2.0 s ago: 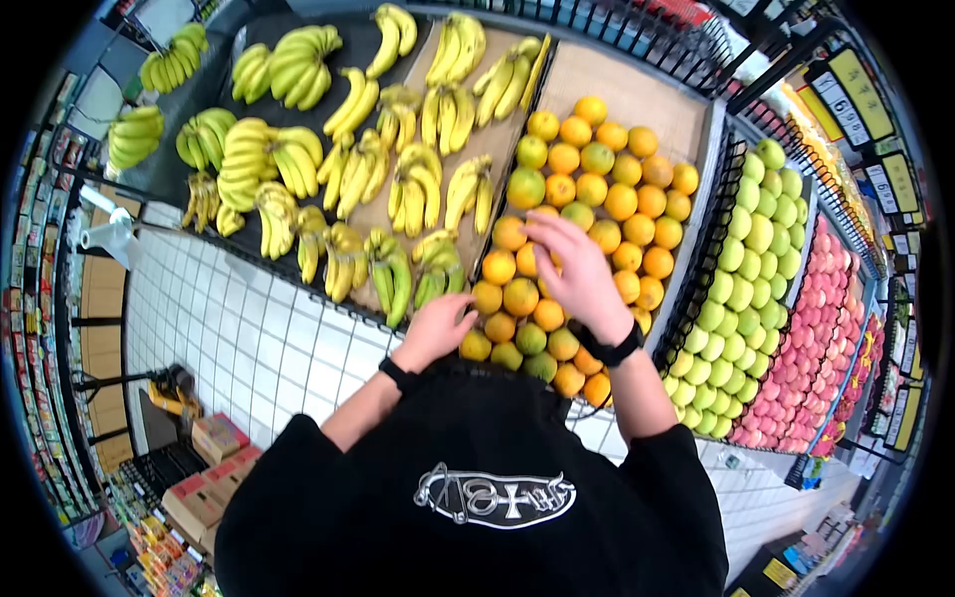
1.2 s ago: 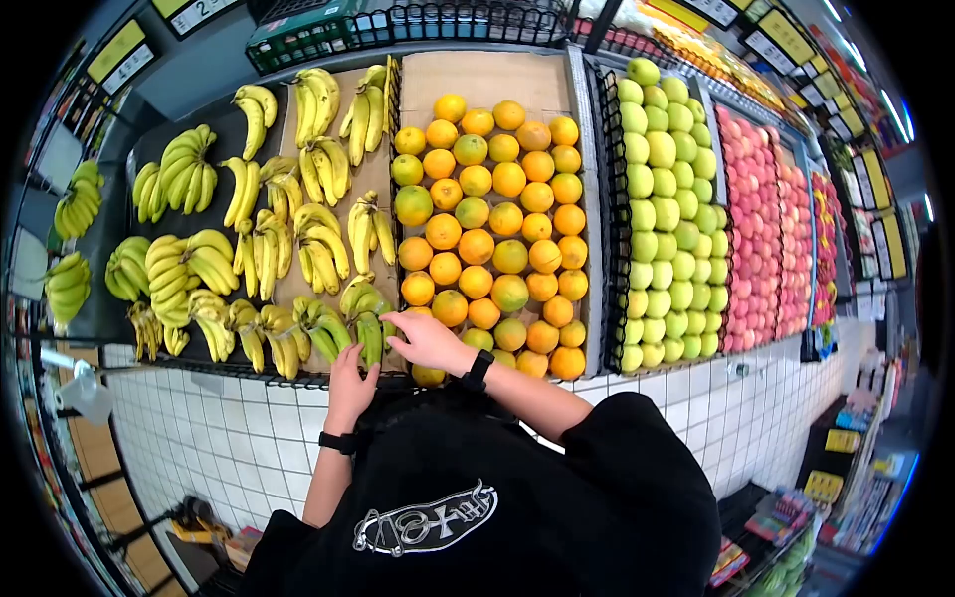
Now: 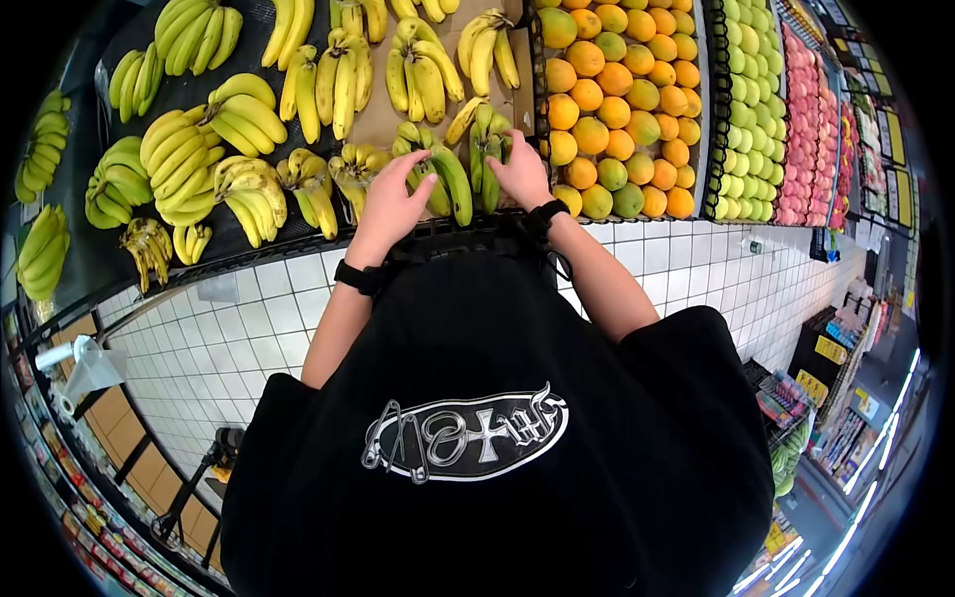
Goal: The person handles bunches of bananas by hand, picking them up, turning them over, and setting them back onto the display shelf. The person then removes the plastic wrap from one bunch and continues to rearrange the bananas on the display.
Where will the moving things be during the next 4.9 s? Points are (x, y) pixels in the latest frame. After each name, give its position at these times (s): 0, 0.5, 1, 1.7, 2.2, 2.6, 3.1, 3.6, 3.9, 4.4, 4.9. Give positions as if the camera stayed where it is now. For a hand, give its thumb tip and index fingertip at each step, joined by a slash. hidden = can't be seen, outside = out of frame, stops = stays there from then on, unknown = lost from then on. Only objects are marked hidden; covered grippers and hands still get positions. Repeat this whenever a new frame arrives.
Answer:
green banana bunch with plastic wrap: (488, 149) (488, 145) (482, 152) (517, 131) (538, 118) (505, 111) (536, 108) (575, 123) (562, 122) (510, 117) (459, 140)
left hand: (433, 172)/(427, 149) (455, 153)/(448, 133) (484, 165)/(473, 123) (496, 137)/(502, 99) (536, 187)/(516, 112) (510, 176)/(488, 99) (512, 161)/(504, 108) (549, 164)/(556, 121) (543, 156)/(541, 126) (503, 156)/(490, 104) (443, 119)/(461, 115)
right hand: (488, 156)/(506, 130) (488, 144)/(501, 106) (481, 171)/(495, 133) (522, 156)/(536, 107) (541, 135)/(565, 111) (521, 144)/(543, 99) (543, 163)/(574, 111) (593, 180)/(632, 131) (569, 166)/(613, 119) (512, 146)/(531, 87) (478, 131)/(493, 86)

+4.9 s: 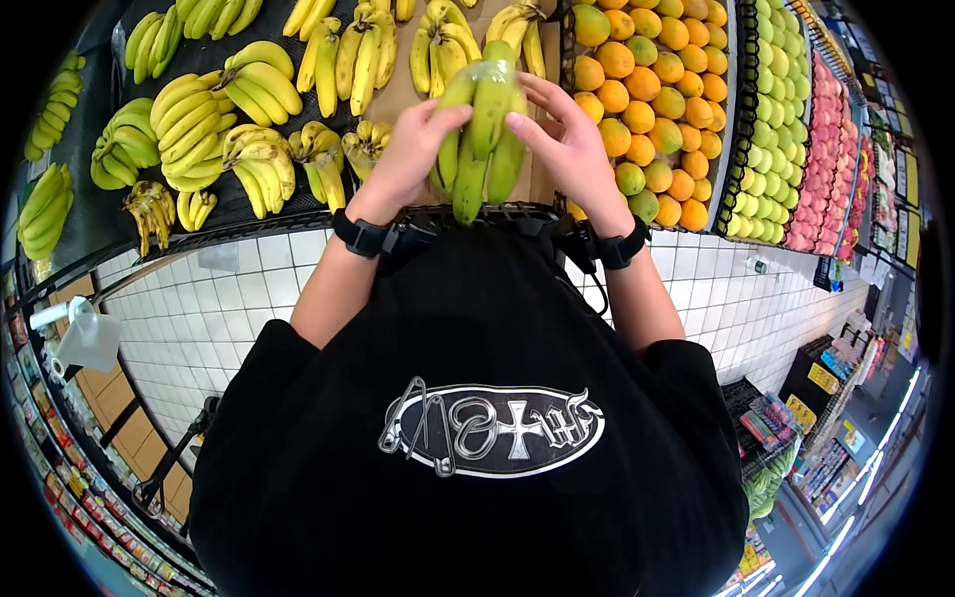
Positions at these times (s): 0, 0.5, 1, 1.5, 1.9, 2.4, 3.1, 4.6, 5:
green banana bunch with plastic wrap: (482, 127) (489, 115) (491, 101) (438, 94) (423, 100) (440, 96) (499, 86) (525, 142) (544, 144)
green banana bunch with plastic wrap: (464, 178) (464, 178) (464, 178) (464, 178) (464, 178) (464, 178) (464, 178) (464, 178) (460, 159)
left hand: (469, 104)/(487, 102) (459, 79)/(490, 87) (446, 92)/(475, 93) (417, 102)/(434, 80) (371, 98)/(411, 81) (423, 96)/(434, 79) (514, 114)/(467, 70) (451, 155)/(442, 107) (448, 133)/(429, 91)
right hand: (504, 120)/(523, 76) (515, 120)/(546, 61) (515, 133)/(537, 71) (496, 157)/(504, 95) (508, 161)/(518, 114) (495, 165)/(498, 120) (490, 156)/(523, 81) (516, 162)/(523, 134) (529, 150)/(525, 129)

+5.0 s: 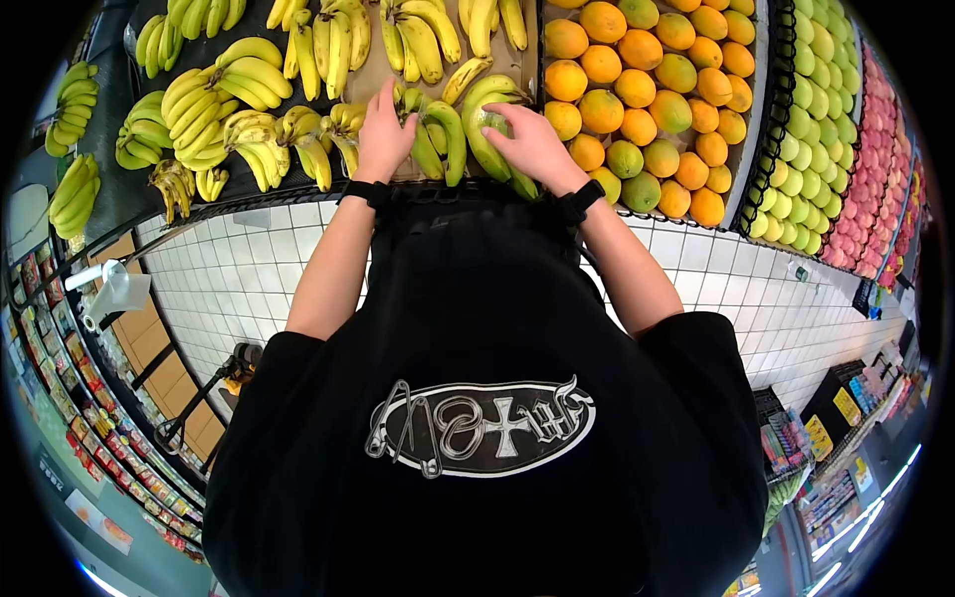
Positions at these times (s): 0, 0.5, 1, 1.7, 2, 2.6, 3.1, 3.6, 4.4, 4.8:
green banana bunch with plastic wrap: (494, 122) (451, 139) stops
green banana bunch with plastic wrap: (434, 136) (408, 125) (378, 112) (384, 87) (385, 99) (373, 95) (315, 104) (290, 112) (294, 108) (298, 93)
single green banana: hidden (446, 147) (446, 147) (446, 147) (446, 147) (446, 147) (446, 147) (443, 140) (428, 102) (382, 118)
left hand: (414, 112)/(390, 72) (378, 120)/(378, 79) (337, 113)/(330, 67) (332, 100)/(330, 63) (331, 102)/(333, 71) (358, 117)/(372, 88) (287, 95)/(311, 77) (252, 105)/(281, 84) (254, 99)/(284, 78) (245, 83)/(287, 58)
right hand: (485, 128)/(487, 105) (449, 123)/(458, 95) (393, 131)/(399, 69) (368, 104)/(389, 41) (370, 122)/(396, 49) (344, 113)/(369, 41) (392, 88)/(400, 61) (441, 120)/(441, 95) (396, 63)/(398, 46) (342, 80)/(357, 54)

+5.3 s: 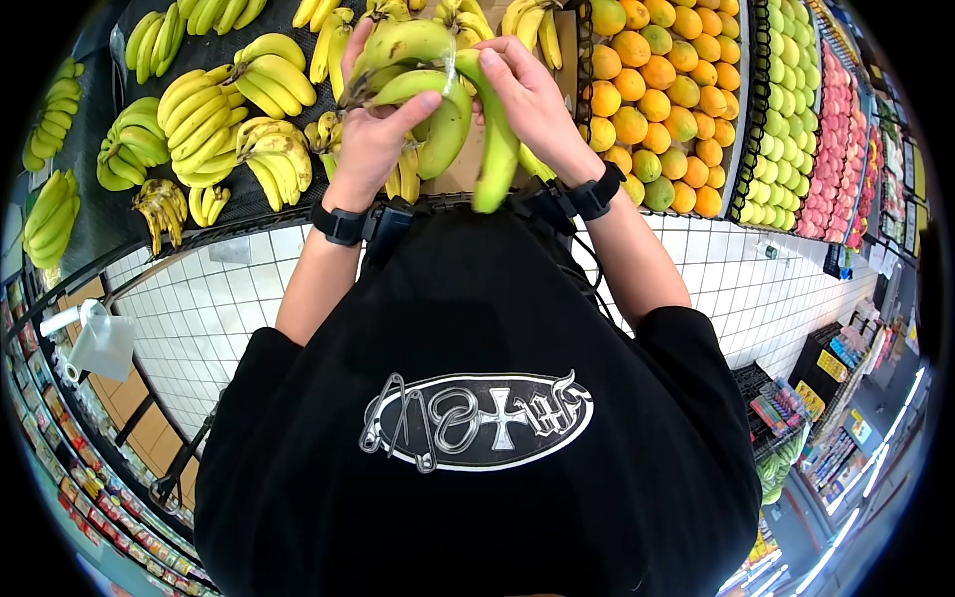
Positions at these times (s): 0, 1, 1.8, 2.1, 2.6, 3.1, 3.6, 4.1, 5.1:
green banana bunch with plastic wrap: (418, 87) (423, 108) (439, 110) (435, 112) (435, 116) (429, 126) (429, 128) (435, 124) (459, 75)
single green banana: (498, 125) (490, 131) (501, 68) hidden hidden hidden hidden hidden hidden
left hand: (430, 90)/(364, 20) (425, 109)/(412, 54) (446, 121)/(443, 55) (435, 108)/(446, 87) (445, 109)/(445, 92) (453, 114)/(448, 95) (449, 129)/(452, 106) (455, 116)/(463, 99) (458, 56)/(459, 52)
right hand: (482, 53)/(468, 54) (466, 89)/(463, 50) (478, 84)/(480, 39) (467, 83)/(454, 38) (458, 86)/(458, 43) (453, 94)/(435, 77) (453, 89)/(451, 80) (461, 68)/(465, 50) (458, 91)/(492, 18)

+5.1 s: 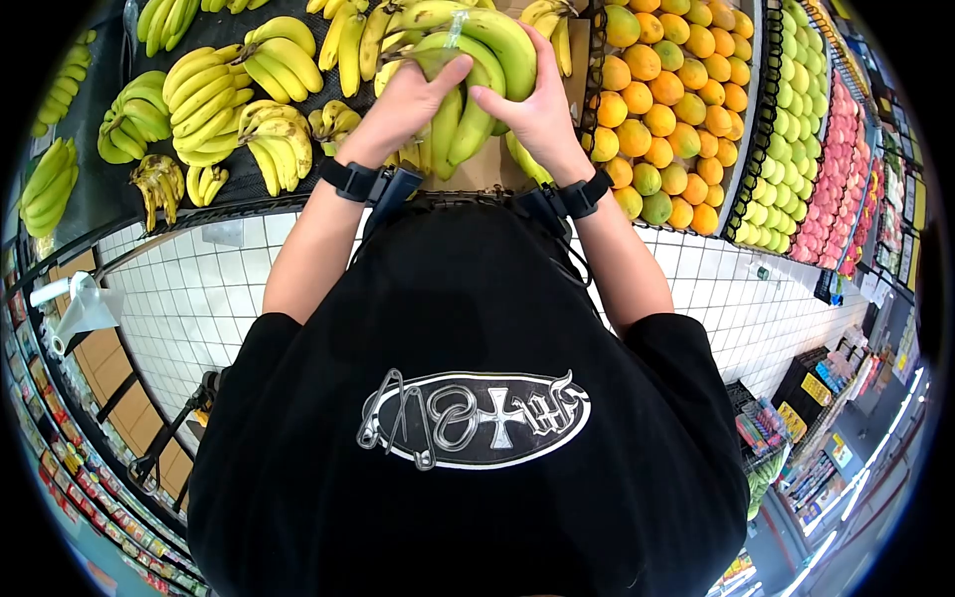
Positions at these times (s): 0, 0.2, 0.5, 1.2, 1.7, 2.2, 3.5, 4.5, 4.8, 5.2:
green banana bunch with plastic wrap: (470, 75) (480, 77) (467, 106) (481, 122) (472, 136) (471, 136) (456, 129) (456, 125) (455, 124) (460, 130)
left hand: (471, 55)/(472, 51) (466, 89)/(447, 72) (438, 96)/(427, 93) (455, 116)/(449, 109) (446, 122)/(442, 124) (449, 111)/(441, 112) (450, 127)/(442, 125) (467, 162)/(449, 165) (446, 94)/(431, 90) (447, 91)/(437, 88)
right hand: (469, 90)/(509, 20) (484, 93)/(516, 33) (473, 123)/(477, 70) (487, 147)/(492, 100) (479, 146)/(479, 115) (478, 132)/(474, 103) (456, 119)/(463, 99) (476, 142)/(478, 105) stops

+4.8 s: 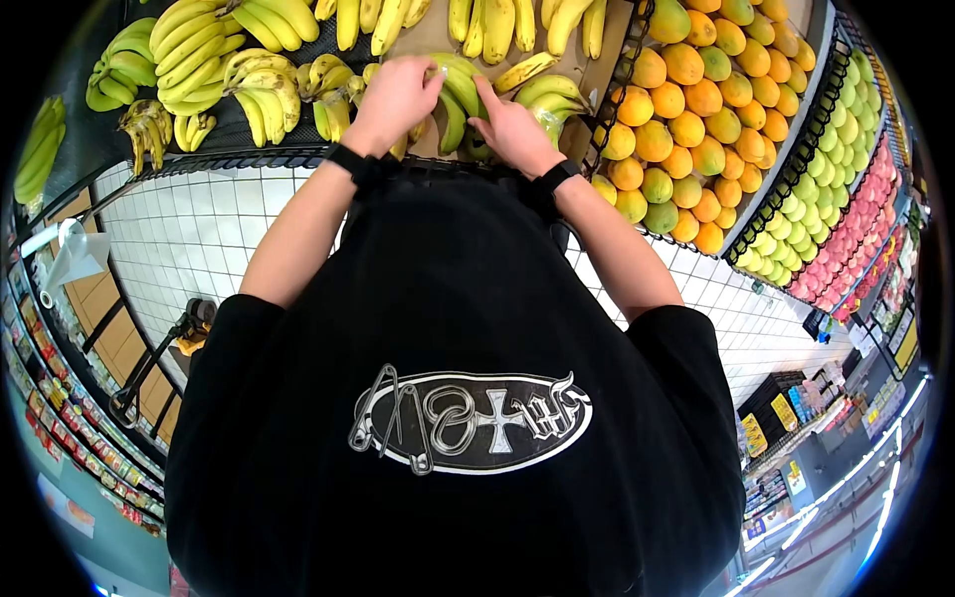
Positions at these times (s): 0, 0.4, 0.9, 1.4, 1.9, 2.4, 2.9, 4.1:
green banana bunch with plastic wrap: (455, 96) (461, 101) (455, 92) (449, 87) (451, 84) (450, 80) (452, 86) (480, 127)
left hand: (448, 63)/(433, 55) (454, 56)/(444, 50) (465, 64)/(459, 58) (434, 114)/(432, 104) (456, 126)/(433, 124) (468, 122)/(441, 118) (419, 135)/(418, 117) (482, 137)/(471, 54)
right hand: (472, 117)/(480, 77) (473, 117)/(481, 76) (461, 105)/(485, 64) (449, 72)/(450, 39) (449, 79)/(461, 58) (442, 91)/(454, 38) (448, 84)/(460, 36) (498, 94)/(537, 30)

